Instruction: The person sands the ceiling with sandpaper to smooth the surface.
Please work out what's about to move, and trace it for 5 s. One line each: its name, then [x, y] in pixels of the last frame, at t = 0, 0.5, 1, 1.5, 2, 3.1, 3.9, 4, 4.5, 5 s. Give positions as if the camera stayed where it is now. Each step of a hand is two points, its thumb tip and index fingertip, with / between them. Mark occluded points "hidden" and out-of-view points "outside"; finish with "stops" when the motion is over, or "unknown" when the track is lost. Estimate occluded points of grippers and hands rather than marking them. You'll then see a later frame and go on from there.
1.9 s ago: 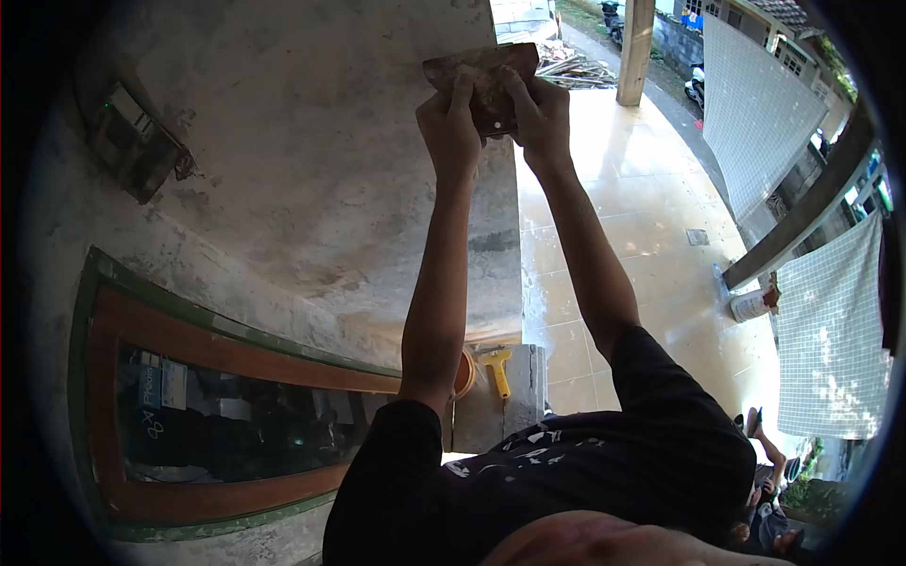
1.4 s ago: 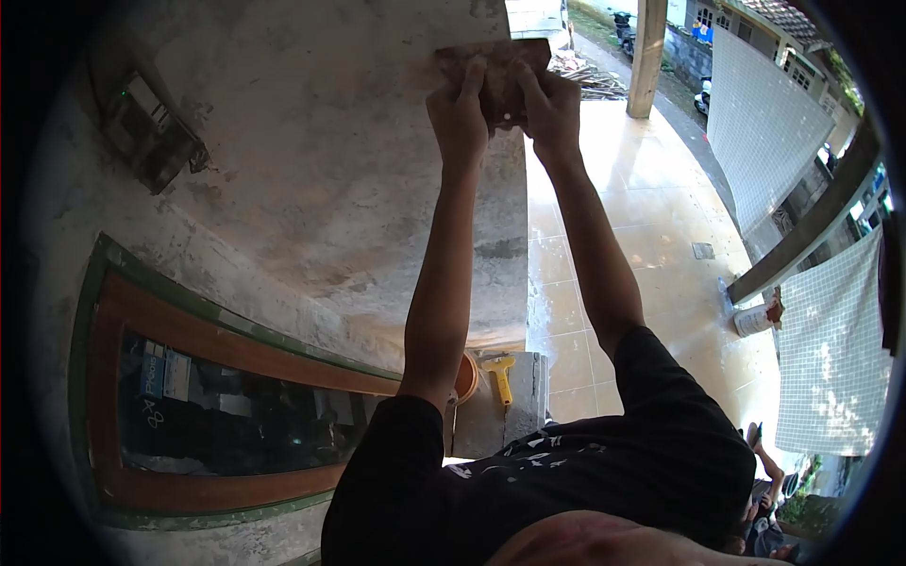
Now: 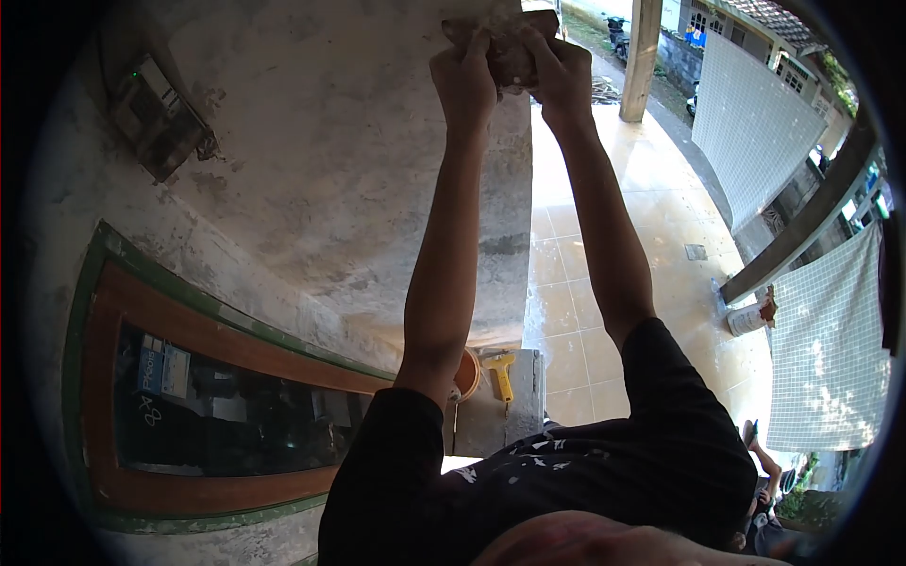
wide reddish-brown scraper blade: [505, 48] [501, 85] [445, 283] [403, 275] [418, 226] [399, 215] [390, 213] [384, 211] [378, 211] [418, 228]
left hand: [485, 37]/[503, 60] [482, 72]/[498, 104] [425, 307]/[425, 303] [394, 276]/[397, 267] [415, 232]/[425, 234] [392, 220]/[406, 220] [379, 218]/[397, 220] [373, 218]/[392, 217] [366, 214]/[384, 224] [403, 226]/[413, 235]
right hand: [530, 38]/[519, 57] [521, 70]/[520, 101] [454, 277]/[455, 288] [409, 272]/[421, 280] [421, 220]/[432, 230] [398, 207]/[412, 218] [387, 206]/[402, 217] [379, 203]/[396, 212] [377, 206]/[392, 213] [424, 220]/[429, 231]

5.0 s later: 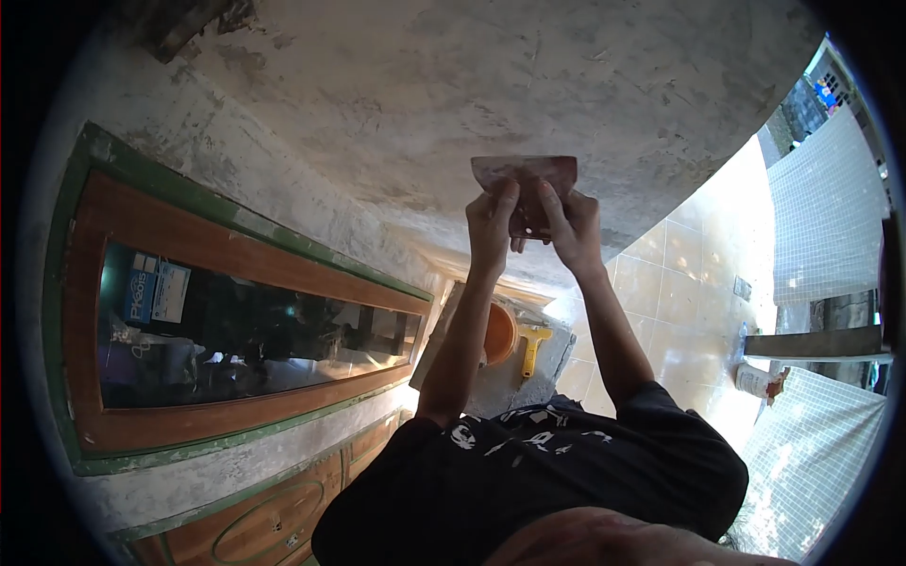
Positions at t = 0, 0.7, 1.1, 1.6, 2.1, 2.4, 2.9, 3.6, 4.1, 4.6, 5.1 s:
wide reddish-brown scraper blade: [527, 194] [553, 178] [542, 153] [533, 136] [520, 94] [522, 95] [514, 72] [494, 12] outside [597, 232] [636, 199]
left hand: [509, 185]/[516, 199] [540, 161]/[542, 177] [527, 131]/[533, 153] [513, 108]/[519, 138] [500, 70]/[512, 101] [498, 66]/[509, 99] [492, 43]/[506, 80] outside/[481, 14] outside [551, 191]/[549, 194] [633, 215]/[633, 215]
right hand: [540, 189]/[539, 202] [568, 169]/[566, 194] [566, 145]/[565, 169] [554, 122]/[554, 149] [542, 78]/[547, 110] [548, 80]/[549, 112] [544, 58]/[544, 90] outside/[530, 13] outside [614, 231]/[603, 238] [662, 196]/[641, 210]

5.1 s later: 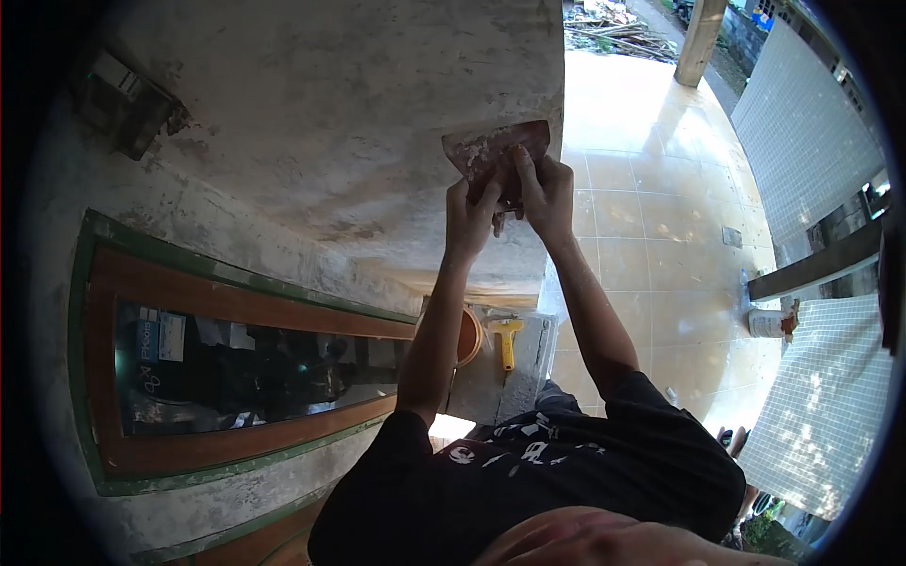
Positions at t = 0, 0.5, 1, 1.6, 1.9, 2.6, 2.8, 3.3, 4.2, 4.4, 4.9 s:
wide reddish-brown scraper blade: [500, 164] [493, 161] [494, 167] [487, 153] [490, 151] [507, 140] [502, 114] [510, 118] [497, 89] [499, 112] [496, 104]
left hand: [500, 178]/[505, 179] [481, 157]/[484, 153] [482, 162]/[487, 162] [471, 143]/[478, 153] [475, 146]/[486, 157] [489, 130]/[499, 141] [485, 110]/[498, 125] [490, 111]/[502, 125] [478, 84]/[492, 101] [479, 107]/[491, 125] [474, 100]/[489, 118]
right hand: [518, 152]/[513, 172] [508, 149]/[510, 169] [509, 155]/[510, 178] [505, 139]/[509, 164] [508, 139]/[514, 164] [528, 123]/[528, 154] [522, 96]/[526, 128] [530, 94]/[534, 127] [518, 71]/[526, 108] [516, 91]/[523, 124] [515, 87]/[523, 120]

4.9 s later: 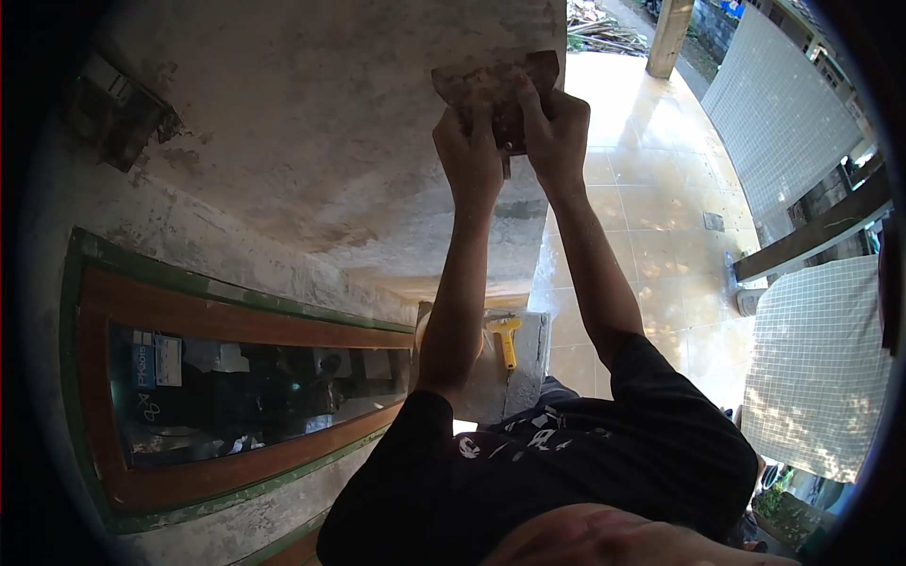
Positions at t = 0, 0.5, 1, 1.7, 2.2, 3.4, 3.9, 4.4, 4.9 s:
wide reddish-brown scraper blade: [501, 102] [494, 109] [484, 93] [467, 69] [484, 86] [542, 93] [537, 45] [533, 4] outside
left hand: [481, 98]/[494, 115] [474, 102]/[488, 118] [457, 88]/[475, 106] [445, 56]/[467, 91] [459, 63]/[479, 97] [525, 79]/[543, 108] [518, 34]/[539, 68] outside/[533, 27] outside/[514, 21]
right hand: [520, 85]/[527, 116] [510, 84]/[519, 119] [501, 72]/[512, 105] [490, 49]/[496, 82] [502, 61]/[510, 99] [568, 66]/[560, 111] [564, 17]/[554, 56] outside/[559, 21] outside/[543, 15]

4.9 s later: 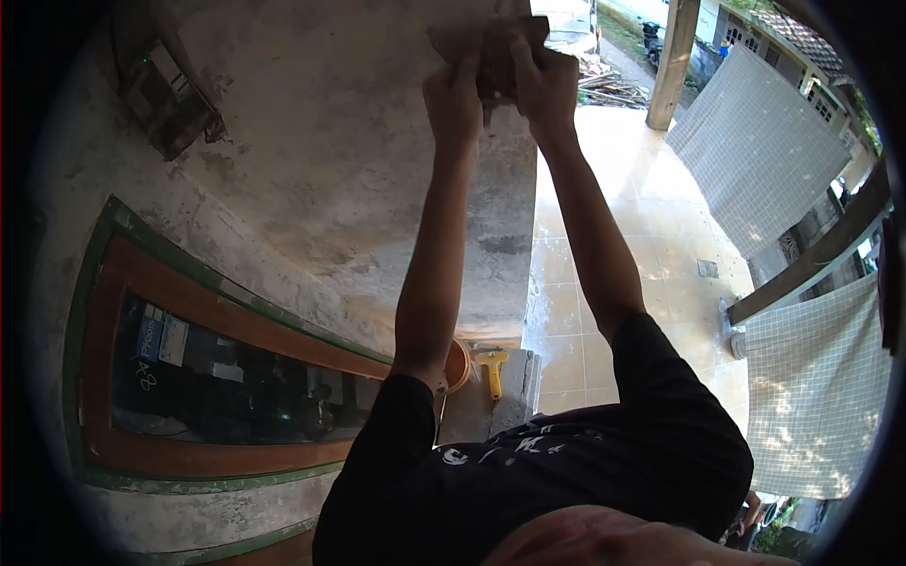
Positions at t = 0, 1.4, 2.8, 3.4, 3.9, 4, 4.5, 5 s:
wide reddish-brown scraper blade: [491, 59] [501, 97] [475, 55] [465, 20] [469, 33] [466, 26] [448, 6] [505, 52]
left hand: [473, 51]/[491, 78] [483, 90]/[499, 100] [455, 42]/[473, 63] [446, 14]/[468, 29] [444, 22]/[467, 36] [445, 19]/[467, 33] outside/[449, 11] [487, 40]/[503, 67]
right hand: [513, 41]/[516, 72] [520, 80]/[523, 111] [494, 35]/[498, 66] [486, 3]/[488, 32] [485, 8]/[488, 41] [482, 2]/[486, 35] outside/[467, 7] [530, 30]/[523, 59]

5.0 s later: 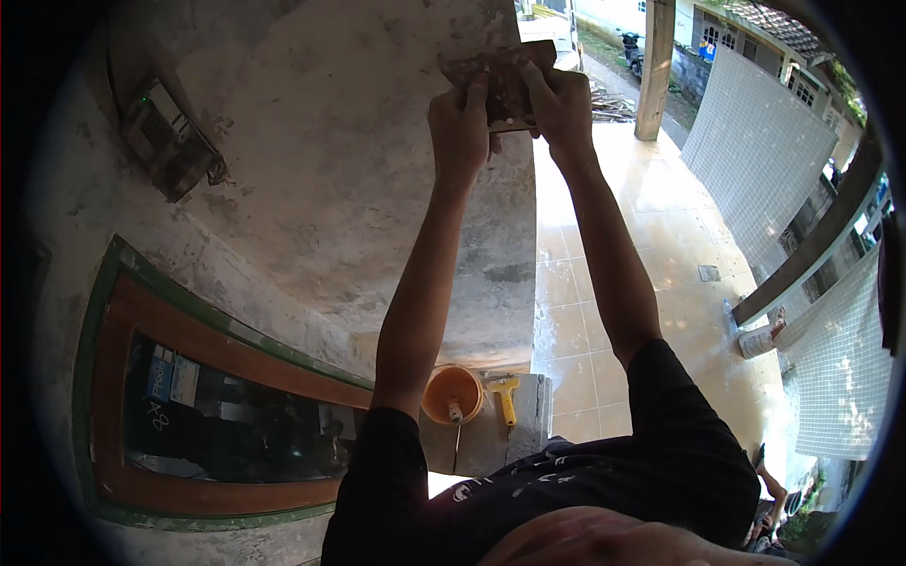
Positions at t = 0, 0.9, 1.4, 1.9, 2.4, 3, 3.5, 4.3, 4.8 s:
wide reddish-brown scraper blade: [501, 86] [493, 91] [501, 246] [561, 277] [559, 280] [467, 241] [463, 237] [460, 228] [468, 229]
left hand: [483, 76]/[500, 102] [478, 85]/[495, 112] [485, 263]/[485, 286] [412, 39]/[363, 7] [488, 310]/[502, 296] [453, 237]/[465, 241] [448, 231]/[458, 235] [443, 221]/[453, 224] [453, 222]/[462, 224]
right hand: [523, 63]/[518, 92] [510, 67]/[508, 89] [514, 228]/[522, 255] [578, 265]/[573, 288] [579, 268]/[572, 285] [477, 226]/[482, 245] [473, 225]/[475, 238] [471, 213]/[476, 231] [477, 214]/[483, 233]

